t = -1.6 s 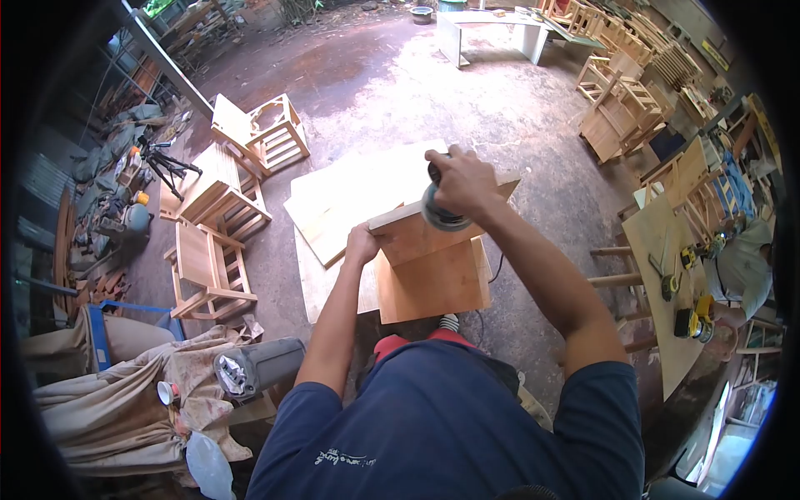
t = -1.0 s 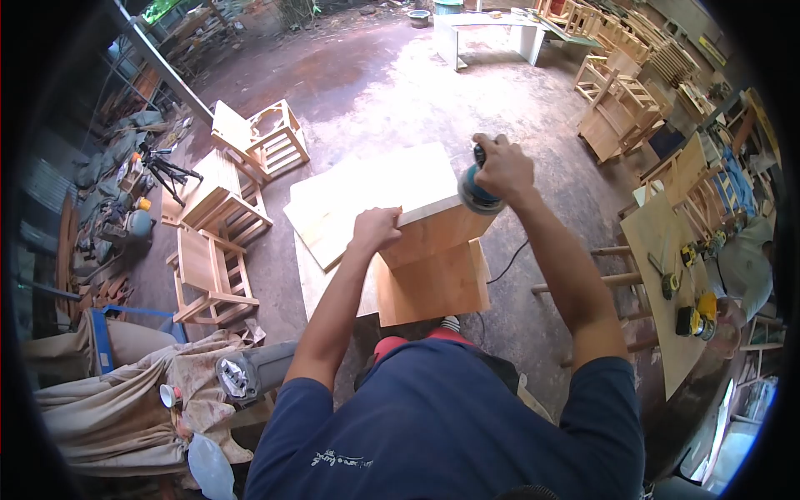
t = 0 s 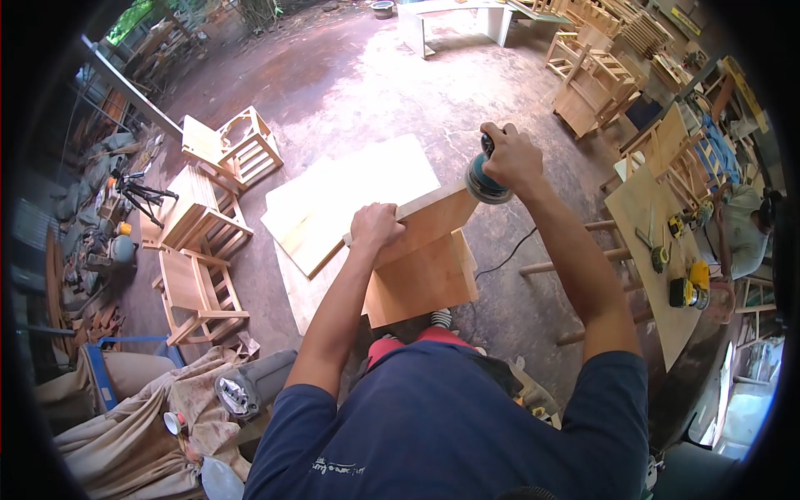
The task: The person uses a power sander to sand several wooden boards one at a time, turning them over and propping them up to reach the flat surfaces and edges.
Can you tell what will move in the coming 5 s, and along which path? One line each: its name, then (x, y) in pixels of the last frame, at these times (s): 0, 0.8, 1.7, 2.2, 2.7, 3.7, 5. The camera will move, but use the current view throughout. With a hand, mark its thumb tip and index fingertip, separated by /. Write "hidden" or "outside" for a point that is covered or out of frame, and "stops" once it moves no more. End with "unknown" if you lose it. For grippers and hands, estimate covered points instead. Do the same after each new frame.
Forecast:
teal orbital power sander: (488, 176) (495, 175) (450, 184) (485, 156) (486, 151) (437, 190) (510, 170)
right hand: (494, 157)/(484, 131) (498, 155)/(493, 132) (454, 166)/(445, 134) (489, 141)/(476, 115) (493, 136)/(477, 111) (437, 180)/(419, 155) (513, 154)/(507, 128)

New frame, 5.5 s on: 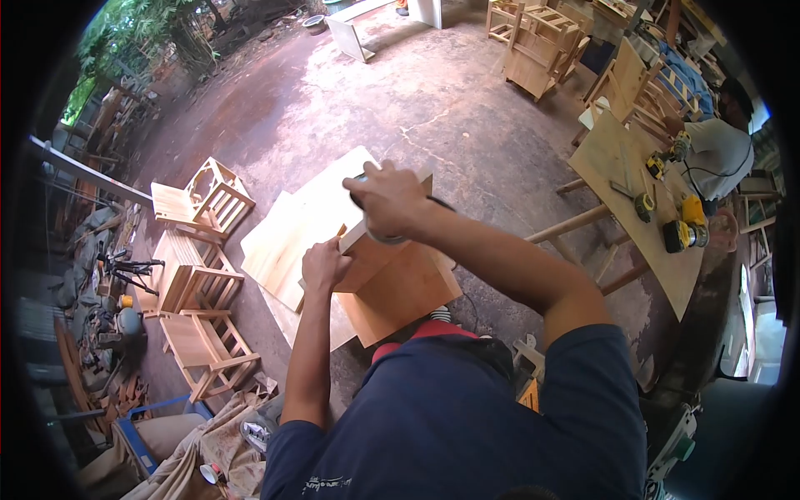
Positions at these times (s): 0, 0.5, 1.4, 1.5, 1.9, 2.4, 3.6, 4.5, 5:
teal orbital power sander: (378, 220) (477, 161) (526, 247) (505, 243) (372, 227) (322, 255) (278, 299) (273, 314) (276, 308)
square wooden board with reddish grain: (372, 250) (380, 233) (379, 243) (369, 250) (356, 268) (352, 274) (358, 265) stops
left hand: (352, 252)/(343, 247) (363, 241)/(355, 232) (335, 277)/(328, 265) (327, 288)/(321, 274) (324, 296)/(318, 281) (327, 301)/(321, 287) (336, 301)/(326, 294) (334, 299)/(314, 279) (335, 299)/(319, 284)
right hand: (369, 207)/(355, 190) (473, 143)/(458, 121) (529, 240)/(525, 207) (511, 233)/(504, 199) (375, 217)/(351, 189) (321, 238)/(297, 224) (282, 291)/(253, 282) (271, 301)/(244, 298) (272, 295)/(247, 290)

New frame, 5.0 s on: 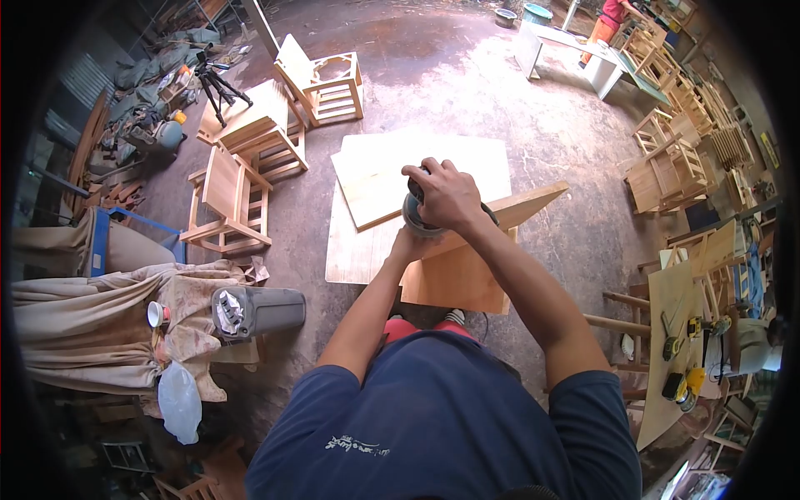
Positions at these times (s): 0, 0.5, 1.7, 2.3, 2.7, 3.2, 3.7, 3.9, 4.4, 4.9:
teal orbital power sander: (420, 210) (423, 208) (487, 183) (511, 177) (507, 179) (482, 189) (449, 201) (435, 207) (426, 217) (462, 198)
left hand: (443, 243)/(433, 221) (441, 240)/(433, 225) (443, 241)/(439, 227) (438, 242)/(437, 227) (439, 243)/(437, 228) (438, 245)/(438, 228) (438, 245)/(435, 232) (436, 244)/(428, 237) (443, 241)/(432, 231) (440, 245)/(437, 233)
right hand: (427, 197)/(406, 174) (427, 195)/(410, 171) (494, 167)/(485, 143) (521, 158)/(513, 136) (516, 161)/(509, 138) (489, 171)/(481, 148) (455, 183)/(444, 160) (439, 194)/(427, 167) (430, 205)/(414, 178) (466, 187)/(456, 160)

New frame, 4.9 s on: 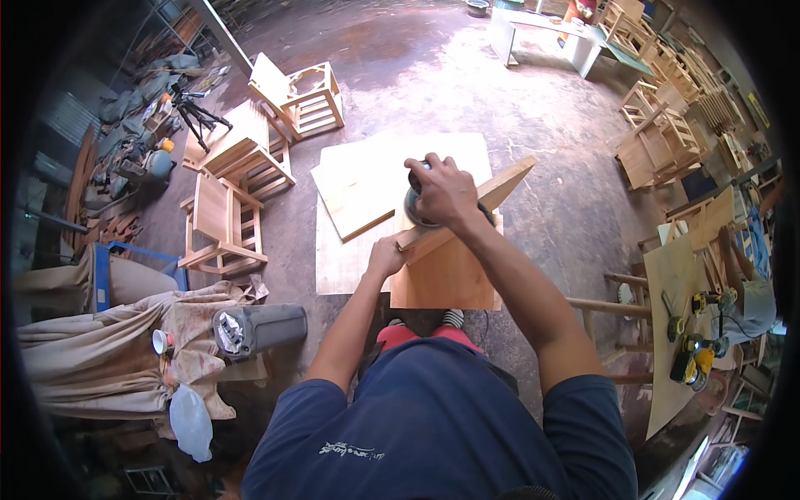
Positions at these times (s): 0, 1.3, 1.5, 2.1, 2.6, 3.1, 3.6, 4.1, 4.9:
teal orbital power sander: (420, 204) (471, 199) (493, 183) (491, 182) (478, 187) (452, 231) (504, 200) (515, 196) (477, 208)
square wooden board with reddish grain: (458, 217) (455, 224) (455, 222) (459, 216) (460, 219) (446, 244) stops
left hand: (414, 250)/(411, 238) (422, 245)/(419, 225) (439, 230)/(427, 218) (445, 223)/(434, 218) (447, 223)/(434, 217) (417, 253)/(402, 245) (428, 245)/(418, 239) stops
right hand: (423, 193)/(409, 166) (475, 188)/(469, 160) (499, 169)/(494, 144) (498, 167)/(492, 145) (483, 173)/(480, 145) (458, 220)/(453, 197) (508, 187)/(512, 161) (521, 179)/(521, 156) (483, 195)/(478, 163)

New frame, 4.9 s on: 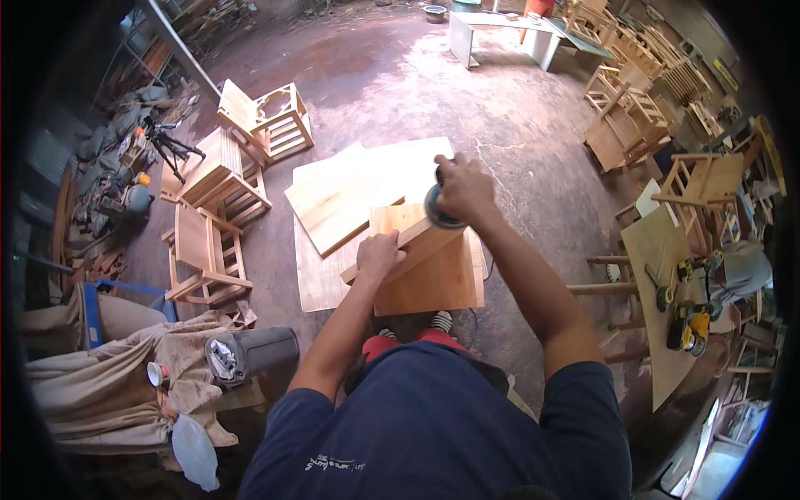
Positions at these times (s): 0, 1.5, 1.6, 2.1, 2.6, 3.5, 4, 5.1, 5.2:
teal orbital power sander: (442, 204) (473, 167) (472, 166) (470, 165) (457, 175) (492, 190) (541, 255) (456, 262) (458, 253)
left hand: (400, 251)/(391, 245) (398, 246)/(393, 238) (399, 247)/(393, 238) (401, 246)/(392, 239) (398, 247)/(391, 238) (396, 247)/(389, 240) (385, 224)/(376, 228) (403, 300)/(385, 263) (410, 297)/(386, 261)
right hand: (447, 191)/(438, 161) (479, 154)/(463, 133) (479, 155)/(462, 133) (476, 153)/(461, 132) (463, 164)/(447, 142) (494, 173)/(490, 152) (551, 248)/(554, 228) (459, 276)/(459, 254) (463, 265)/(463, 244)

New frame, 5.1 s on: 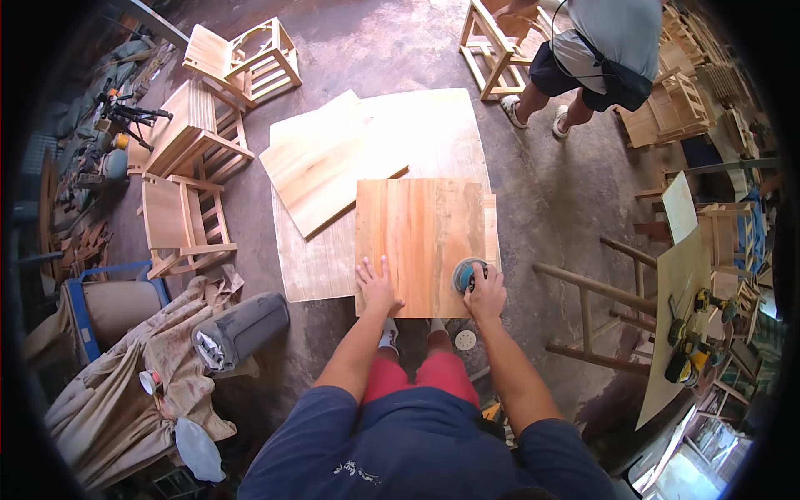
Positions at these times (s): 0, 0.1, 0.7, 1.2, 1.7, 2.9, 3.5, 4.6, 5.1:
teal orbital power sander: (469, 275) (473, 263) (484, 190) (471, 215) (469, 170) (465, 313) (468, 205) (449, 299) (447, 268)
right hand: (470, 292)/(475, 266) (477, 277)/(481, 253) (493, 197)/(490, 175) (479, 224)/(473, 200) (477, 175)/(474, 152) (467, 326)/(470, 305) (476, 209)/(476, 187) (451, 311)/(452, 290) (452, 278)/(449, 257)

